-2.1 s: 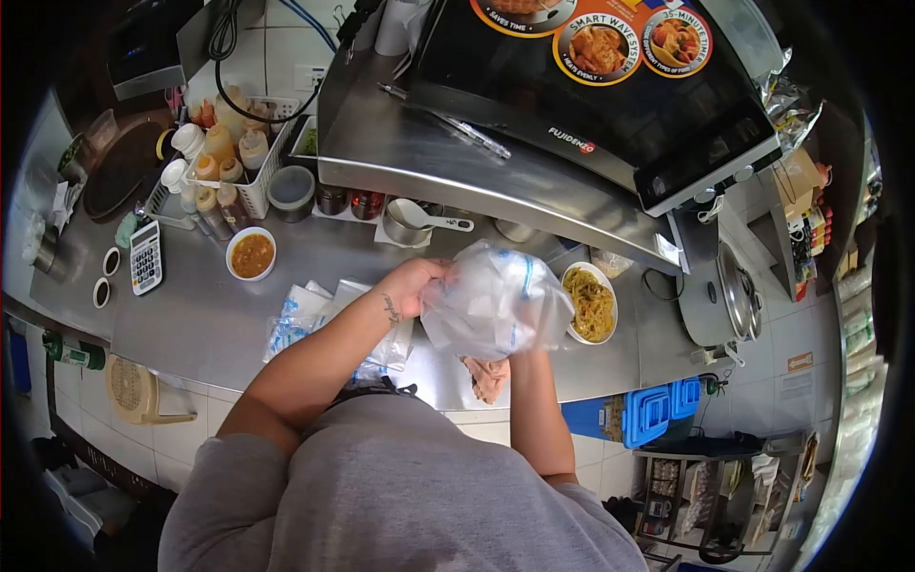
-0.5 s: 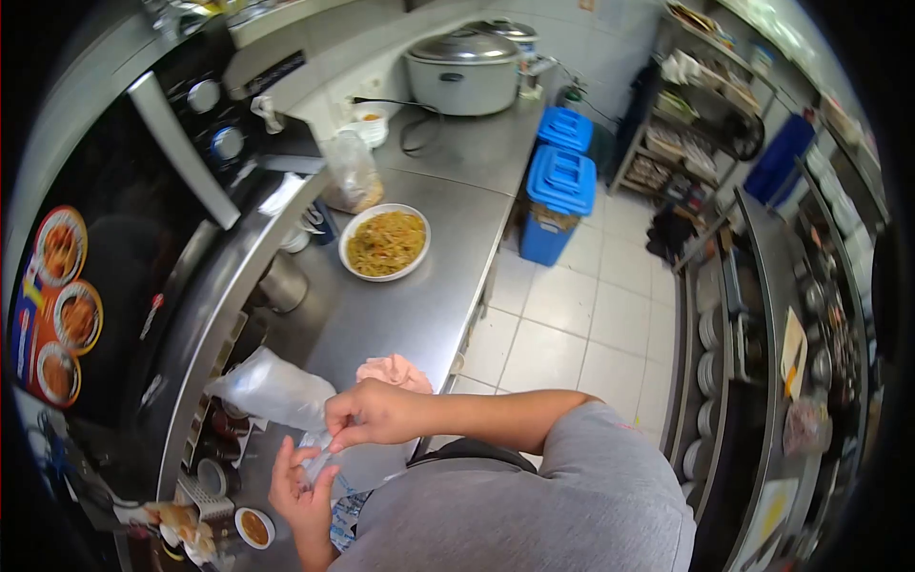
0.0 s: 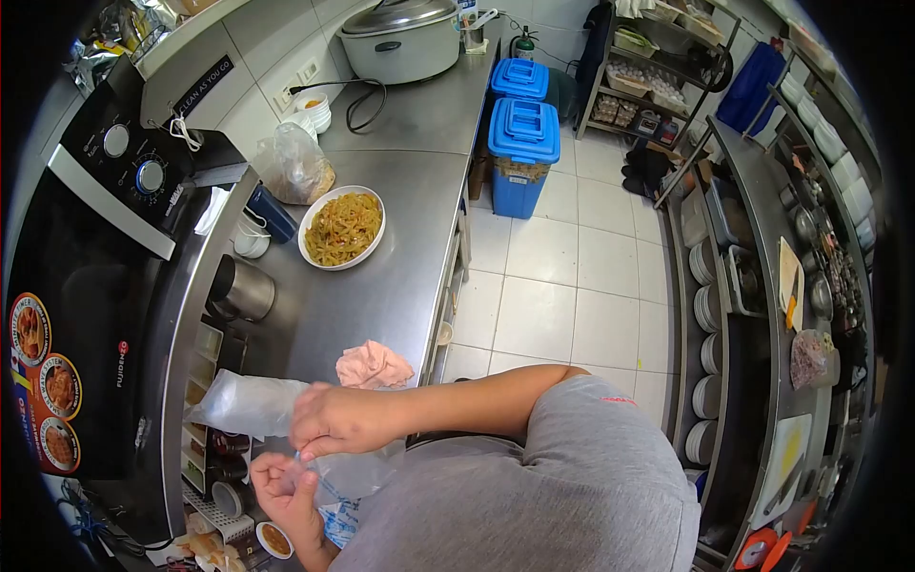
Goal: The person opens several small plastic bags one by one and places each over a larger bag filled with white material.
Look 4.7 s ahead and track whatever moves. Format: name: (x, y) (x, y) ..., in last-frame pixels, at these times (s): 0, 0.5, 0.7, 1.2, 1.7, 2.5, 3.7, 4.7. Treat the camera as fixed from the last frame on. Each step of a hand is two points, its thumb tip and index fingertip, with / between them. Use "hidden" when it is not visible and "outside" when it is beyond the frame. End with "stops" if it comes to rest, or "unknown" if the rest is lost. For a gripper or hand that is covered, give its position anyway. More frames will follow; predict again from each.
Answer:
small clear plastic bag with blue print: (343, 472) (281, 491) (292, 452) (251, 459) (262, 385) (256, 378) stops
left hand: (306, 467)/(293, 466) (208, 461)/(224, 465) (223, 428)/(233, 422) (214, 454)/(222, 447) (274, 404)/(281, 396) (304, 375)/(284, 370) (347, 422)/(339, 415) (319, 499)/(276, 487)
right hand: (310, 458)/(308, 444) (263, 453)/(264, 457) (261, 396)/(260, 401) (240, 389)/(240, 393) (295, 363)/(297, 368) (294, 356)/(294, 360) (369, 382)/(355, 376) (328, 479)/(317, 470)

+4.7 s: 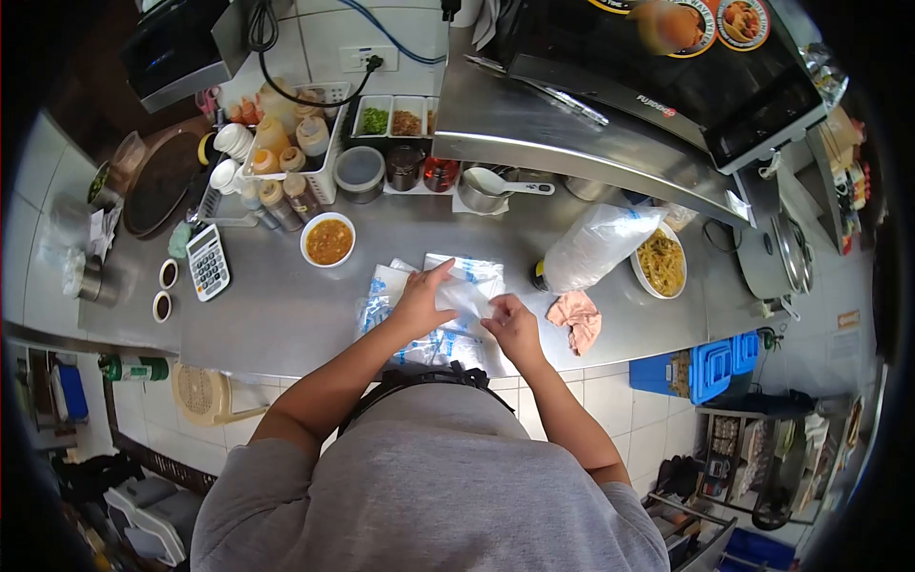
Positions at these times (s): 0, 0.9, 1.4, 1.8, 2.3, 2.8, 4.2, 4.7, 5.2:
small clear plastic bag with blue print: (466, 302) (544, 325) (624, 353) (627, 334) (603, 280) (649, 282) (617, 243) (596, 246) (653, 252)
left hand: (453, 312)/(452, 258) (542, 321)/(524, 318) (619, 318)/(623, 317) (606, 266)/(610, 282) (587, 231)/(595, 235) (622, 259)/(619, 265) (602, 285)/(589, 230) (574, 296)/(569, 253) (652, 290)/(642, 285)
right hand: (486, 320)/(494, 306) (573, 317)/(575, 314) (678, 307)/(670, 311) (675, 301)/(666, 300) (642, 215)/(633, 211) (646, 212)/(638, 202) (615, 270)/(635, 235) (597, 305)/(597, 262) (623, 337)/(628, 291)

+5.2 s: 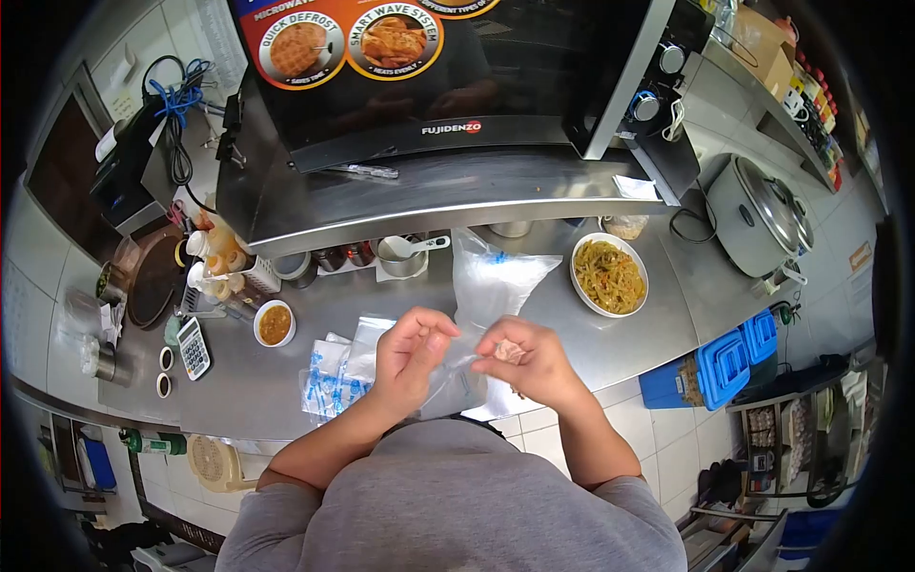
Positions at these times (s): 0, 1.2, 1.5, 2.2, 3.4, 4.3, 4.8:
small clear plastic bag with blue print: (457, 383) (506, 421) (503, 412) (486, 281) (472, 288) stops
small clear plastic bag with blue print: hidden hidden hidden hidden (355, 354) (344, 388) (283, 437)
left hand: (437, 333)/(455, 327) (481, 373)/(470, 386) (463, 333)/(472, 346) (460, 288)/(465, 289) (380, 366)/(372, 340) (375, 385)/(367, 379) (366, 391)/(357, 382)
right hand: (472, 382)/(474, 333) (543, 354)/(535, 359) (562, 328)/(554, 331) (504, 289)/(503, 294) (402, 361)/(400, 348) (392, 381)/(389, 371) (377, 378)/(380, 371)

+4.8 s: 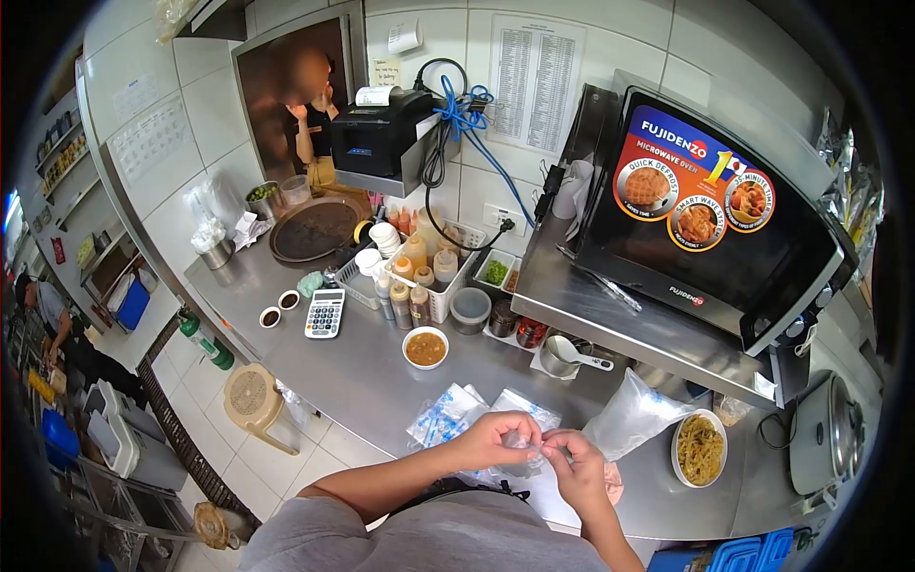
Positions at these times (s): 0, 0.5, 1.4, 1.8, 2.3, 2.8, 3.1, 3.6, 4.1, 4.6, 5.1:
small clear plastic bag with blue print: (526, 460) (543, 473) (610, 447) (641, 428) (634, 412) (626, 414) stops
small clear plastic bag with blue print: hidden hidden hidden hidden (555, 493) (557, 474) (565, 472) (567, 464) (499, 439) (494, 440) (532, 469)
left hand: (535, 452)/(531, 442) (544, 444)/(537, 457) (574, 412)/(576, 426) (614, 393)/(619, 398) (595, 408)/(599, 408) (550, 462)/(554, 451) (558, 467)/(564, 450) (561, 443)/(556, 444) (483, 412)/(485, 417) (482, 420)/(486, 415) (528, 447)/(534, 443)
right hand: (546, 446)/(551, 443) (584, 446)/(579, 448) (651, 427)/(643, 423) (660, 414)/(650, 410) (624, 427)/(624, 427) (570, 481)/(582, 473) (572, 481)/(579, 477) (581, 464)/(600, 448) (534, 433)/(534, 435) (495, 436)/(509, 424) (541, 457)/(537, 454)

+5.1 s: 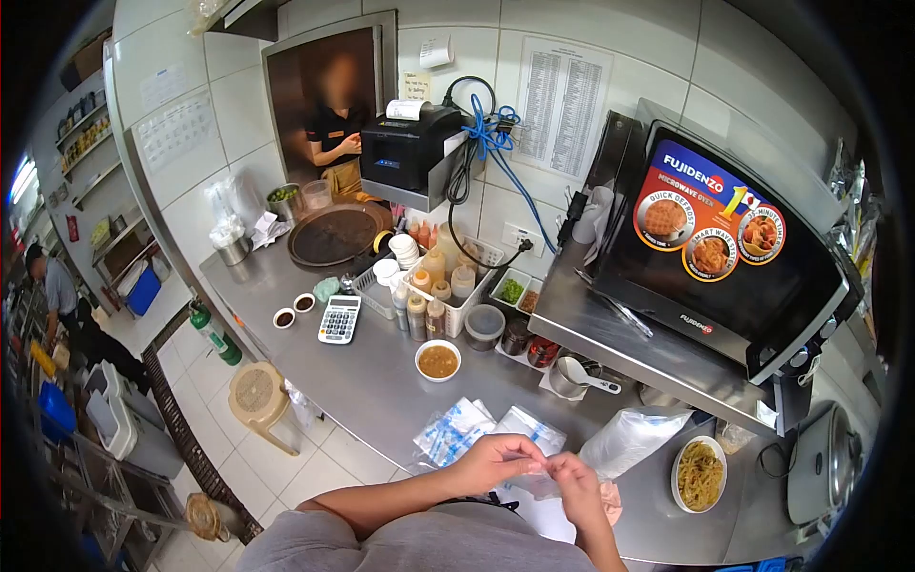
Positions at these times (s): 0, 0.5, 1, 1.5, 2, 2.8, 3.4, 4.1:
small clear plastic bag with blue print: (538, 483) (584, 516) (620, 549) (556, 571) (591, 560) (692, 522) (627, 442) (631, 445)
left hand: (535, 462)/(541, 459) (564, 488)/(568, 480) (595, 544)/(604, 535) (572, 502)/(579, 472) (595, 488)/(601, 468) (633, 456)/(636, 469) (591, 443)/(591, 441) (495, 465)/(495, 438)
right hand: (547, 472)/(543, 470) (585, 507)/(588, 491) (588, 479)/(566, 477) (574, 495)/(581, 489) (609, 493)/(608, 490) (704, 452)/(692, 452) (635, 440)/(625, 444) (614, 510)/(618, 507)

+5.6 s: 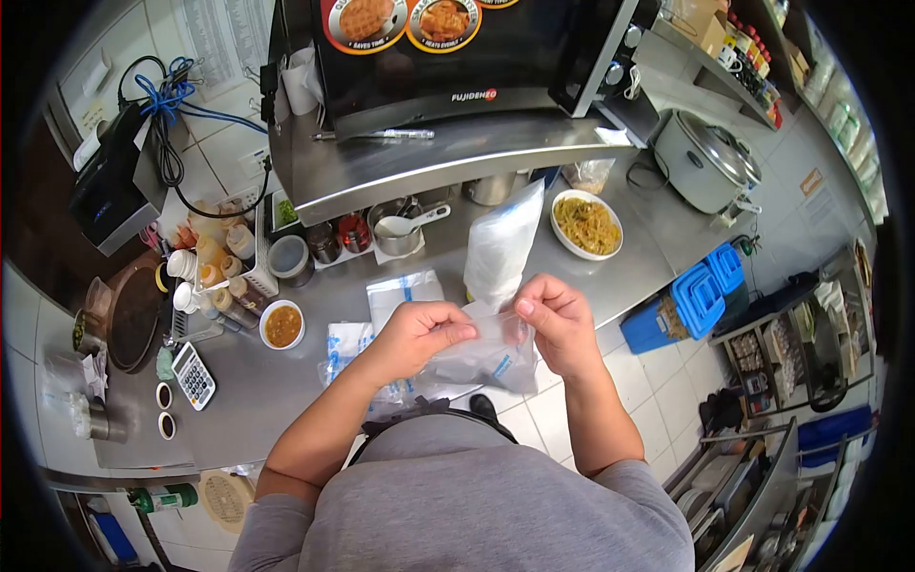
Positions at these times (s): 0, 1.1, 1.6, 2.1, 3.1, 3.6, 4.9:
small clear plastic bag with blue print: (483, 350) (487, 235) (487, 235) (487, 235) (487, 235) (487, 235) hidden
small clear plastic bag with blue print: hidden (483, 342) (593, 384) (593, 555) (689, 506) (596, 488) (517, 229)
left hand: (466, 324)/(469, 324) (456, 283)/(451, 287) (610, 394)/(609, 385) (571, 457)/(565, 454) (694, 508)/(698, 491) (590, 503)/(581, 498) (456, 237)/(461, 230)
right hand: (509, 310)/(516, 316) (523, 251)/(523, 250) (587, 417)/(582, 395) (606, 555)/(603, 556) (681, 511)/(684, 507) (606, 495)/(610, 491) (513, 202)/(507, 205)

